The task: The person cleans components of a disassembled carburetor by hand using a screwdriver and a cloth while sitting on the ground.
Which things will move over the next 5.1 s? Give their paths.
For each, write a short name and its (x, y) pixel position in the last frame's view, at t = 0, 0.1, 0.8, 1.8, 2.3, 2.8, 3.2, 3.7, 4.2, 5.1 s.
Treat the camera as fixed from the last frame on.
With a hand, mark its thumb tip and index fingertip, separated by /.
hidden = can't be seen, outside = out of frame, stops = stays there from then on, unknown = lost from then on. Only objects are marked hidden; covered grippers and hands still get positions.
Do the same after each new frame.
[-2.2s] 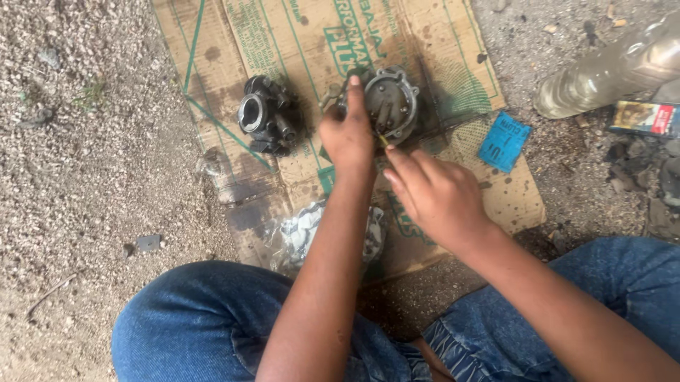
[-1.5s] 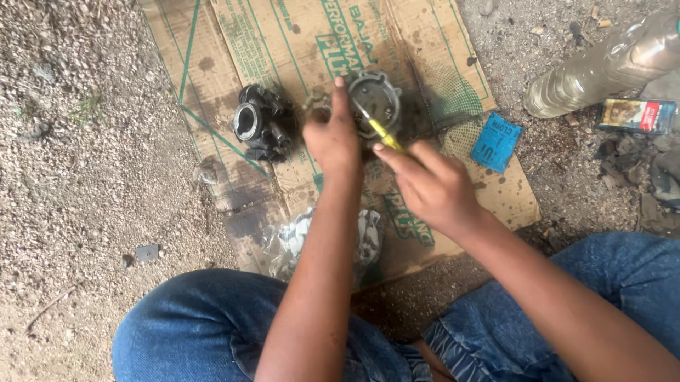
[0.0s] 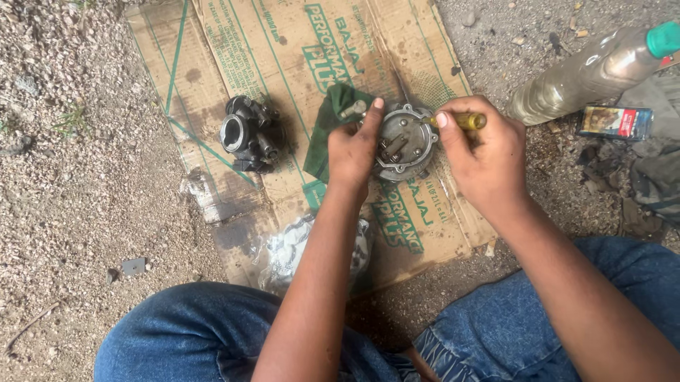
yellow-handled screwdriver: (450, 121) (452, 120) (449, 121) (489, 90) (453, 106) (444, 114) (435, 118) (435, 121) stops
left hand: (379, 103)/(383, 126) (380, 103)/(384, 128) (380, 99)/(389, 126) (371, 98)/(378, 123) (372, 104)/(382, 115) (361, 105)/(380, 109) (359, 104)/(376, 112) (359, 109)/(378, 113) (362, 111)/(377, 118) (366, 118)/(387, 121)
right hand: (442, 117)/(440, 117) (443, 116)/(441, 116) (436, 118)/(432, 120) (494, 80)/(484, 89) (450, 105)/(443, 102) (442, 118)/(432, 109) (431, 127)/(421, 116) (428, 127)/(418, 118) (425, 125)/(418, 116) (425, 126)/(417, 122)

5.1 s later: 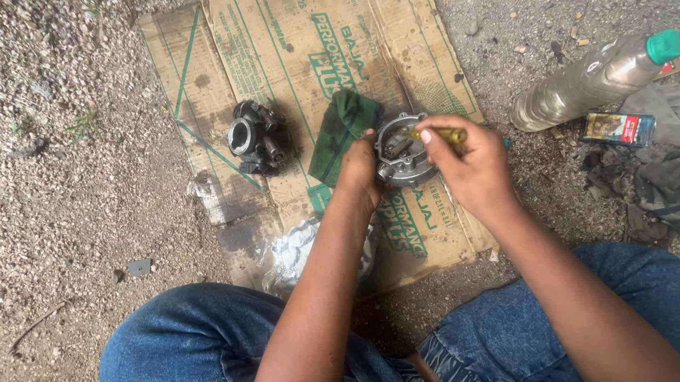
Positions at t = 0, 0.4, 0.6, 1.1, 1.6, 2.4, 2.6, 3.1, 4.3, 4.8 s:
round silver metal carburetor housing: (405, 149) (409, 152) (406, 153) (404, 150) (408, 151) outside outside (394, 119) (374, 152) (373, 150)
yellow-handled screwdriver: (433, 135) (447, 126) (437, 133) (442, 129) (469, 109) (594, 77) (648, 64) outside (463, 167) (458, 152)
left hand: (370, 130)/(390, 133) (369, 127)/(383, 132) (369, 126)/(382, 135) (368, 124)/(382, 131) (371, 121)/(380, 130) outside outside (365, 93)/(343, 91) (344, 132)/(352, 133) (342, 129)/(355, 128)
right hand: (427, 137)/(419, 133) (441, 126)/(434, 120) (432, 134)/(424, 129) (431, 131)/(424, 125) (476, 104)/(469, 107) outside/(671, 36) (641, 77)/(622, 78) outside (436, 172)/(437, 147) (438, 165)/(444, 142)

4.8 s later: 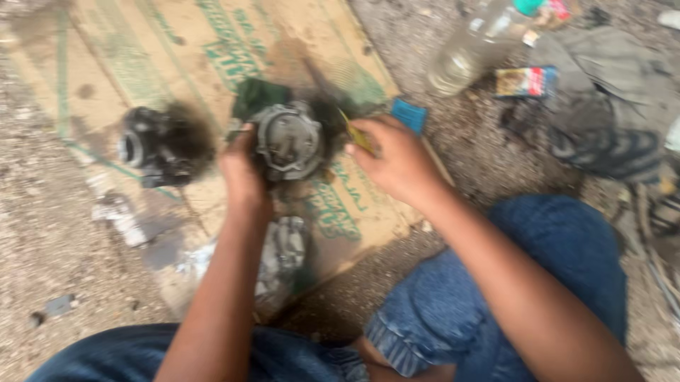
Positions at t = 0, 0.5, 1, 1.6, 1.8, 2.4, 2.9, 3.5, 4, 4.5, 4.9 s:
round silver metal carburetor housing: (287, 142) (202, 109) (226, 98) (320, 142) (322, 144) (292, 130) (302, 128) (286, 81) (292, 102) (317, 116) (303, 122)
yellow-handled screwdriver: (357, 135) (267, 166) stops
green and navy cloth rag: (258, 99) (258, 99) (290, 68) (380, 81) (366, 61) (306, 133) (314, 152) (333, 133) (349, 118) (387, 77) (306, 108)
clear plastic bag of white pieces: (255, 261) (255, 261) (255, 261) (255, 261) (255, 261) (255, 261) (255, 261) (246, 255) (116, 279) stops
left hand: (247, 126)/(264, 122) (145, 114)/(167, 93) (167, 96)/(191, 91) (283, 109)/(289, 120) (289, 118)/(297, 136) (272, 121)/(273, 122) (280, 116)/(272, 135) (258, 68)/(253, 86) (249, 80)/(253, 90) (274, 87)/(283, 96) (279, 100)/(280, 102)
right hand: (349, 150)/(354, 124) (342, 140)/(345, 115) (319, 69)/(318, 51) (409, 76)/(407, 74) (376, 100)/(381, 82) (338, 162)/(327, 143) (335, 175)/(314, 159) (328, 221)/(335, 211) (382, 116)/(377, 106) (406, 83)/(427, 57) (342, 149)/(331, 135)

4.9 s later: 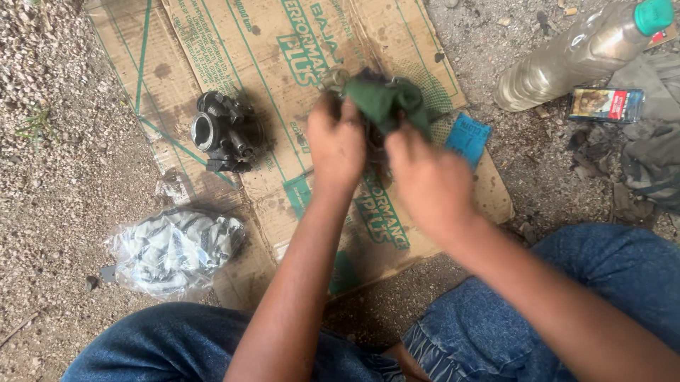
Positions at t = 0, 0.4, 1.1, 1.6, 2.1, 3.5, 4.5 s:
round silver metal carburetor housing: (372, 119) (359, 117) (372, 125) (373, 119) (383, 126) (355, 100) (355, 100)
green and navy cloth rag: (389, 104) (391, 110) (414, 98) (420, 112) (435, 116) (442, 74) (407, 120)
left hand: (352, 94)/(350, 96) (336, 93)/(338, 94) (344, 83)/(351, 103) (348, 94)/(346, 99) (357, 92)/(360, 109) (303, 72)/(328, 72) (308, 82)/(333, 80)
right hand: (410, 150)/(403, 135) (421, 124)/(429, 110) (410, 127)/(392, 105) (414, 163)/(403, 147) (445, 117)/(460, 95) (486, 74)/(456, 81) (413, 131)/(402, 113)

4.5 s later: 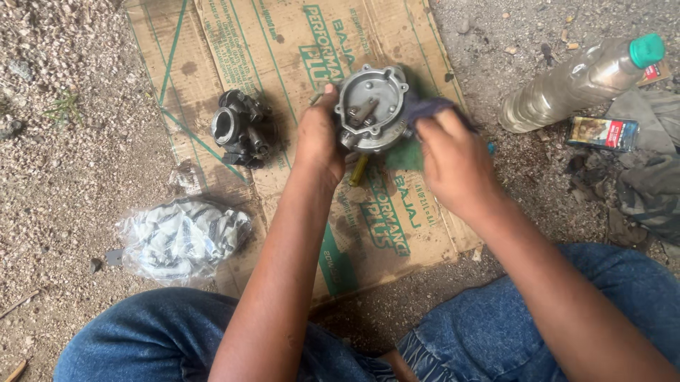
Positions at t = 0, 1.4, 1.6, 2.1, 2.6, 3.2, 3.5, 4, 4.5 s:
round silver metal carburetor housing: (372, 106) (371, 104) (360, 88) (390, 79) (390, 112) (344, 92) (372, 105) (380, 110) (382, 99)
green and navy cloth rag: (421, 129) (428, 128) (425, 119) (495, 118) (527, 65) (396, 177) (513, 114) (503, 55) (467, 129)
left hand: (330, 85)/(353, 86) (320, 100)/(340, 91) (312, 97)/(334, 79) (335, 68)/(364, 55) (359, 118)/(383, 98) (319, 113)/(341, 90) (341, 108)/(366, 93) (335, 100)/(365, 88) (322, 87)/(343, 82)
right hand: (426, 140)/(417, 122) (398, 166)/(402, 148) (392, 179)/(389, 156) (516, 102)/(513, 90) (431, 139)/(417, 133) (388, 211)/(368, 185) (520, 119)/(571, 52) (449, 146)/(472, 81) (493, 118)/(490, 78)

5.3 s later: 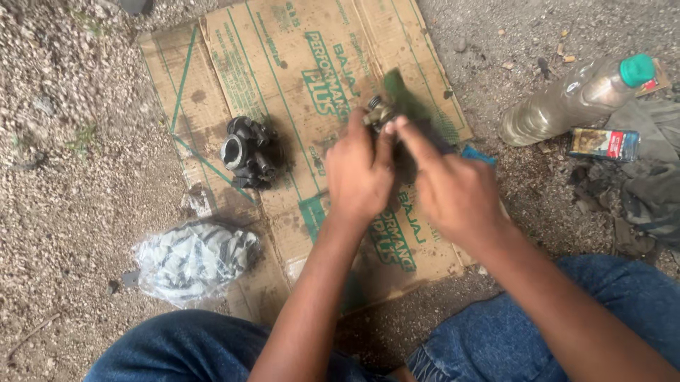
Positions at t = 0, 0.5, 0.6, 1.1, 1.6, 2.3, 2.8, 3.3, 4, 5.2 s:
round silver metal carburetor housing: (382, 119) (376, 107) (377, 108) (358, 152) (376, 156) (378, 123) (378, 122) (388, 125) stops
yellow-handled screwdriver: (366, 180) (366, 180) (366, 180) (397, 164) (432, 146) (408, 166) (406, 172) (405, 150) (414, 143) (417, 145)
green and navy cloth rag: (414, 119) (418, 233) (427, 241) (400, 236) stops
left hand: (389, 126)/(374, 123) (355, 103)/(354, 92) (356, 102)/(352, 91) (358, 126)/(341, 127) (368, 131)/(369, 126) (379, 133)/(365, 120) (396, 158)/(374, 138) (405, 165)/(370, 130) (407, 167)/(376, 120) (405, 164)/(373, 119)
right hand: (424, 162)/(406, 119) (405, 207)/(383, 169) (420, 212)/(405, 185) (376, 207)/(360, 200) (459, 142)/(475, 134) (405, 177)/(406, 148) (403, 184)/(402, 154) (410, 184)/(408, 153) (416, 177)/(416, 145) (416, 181)/(416, 146)

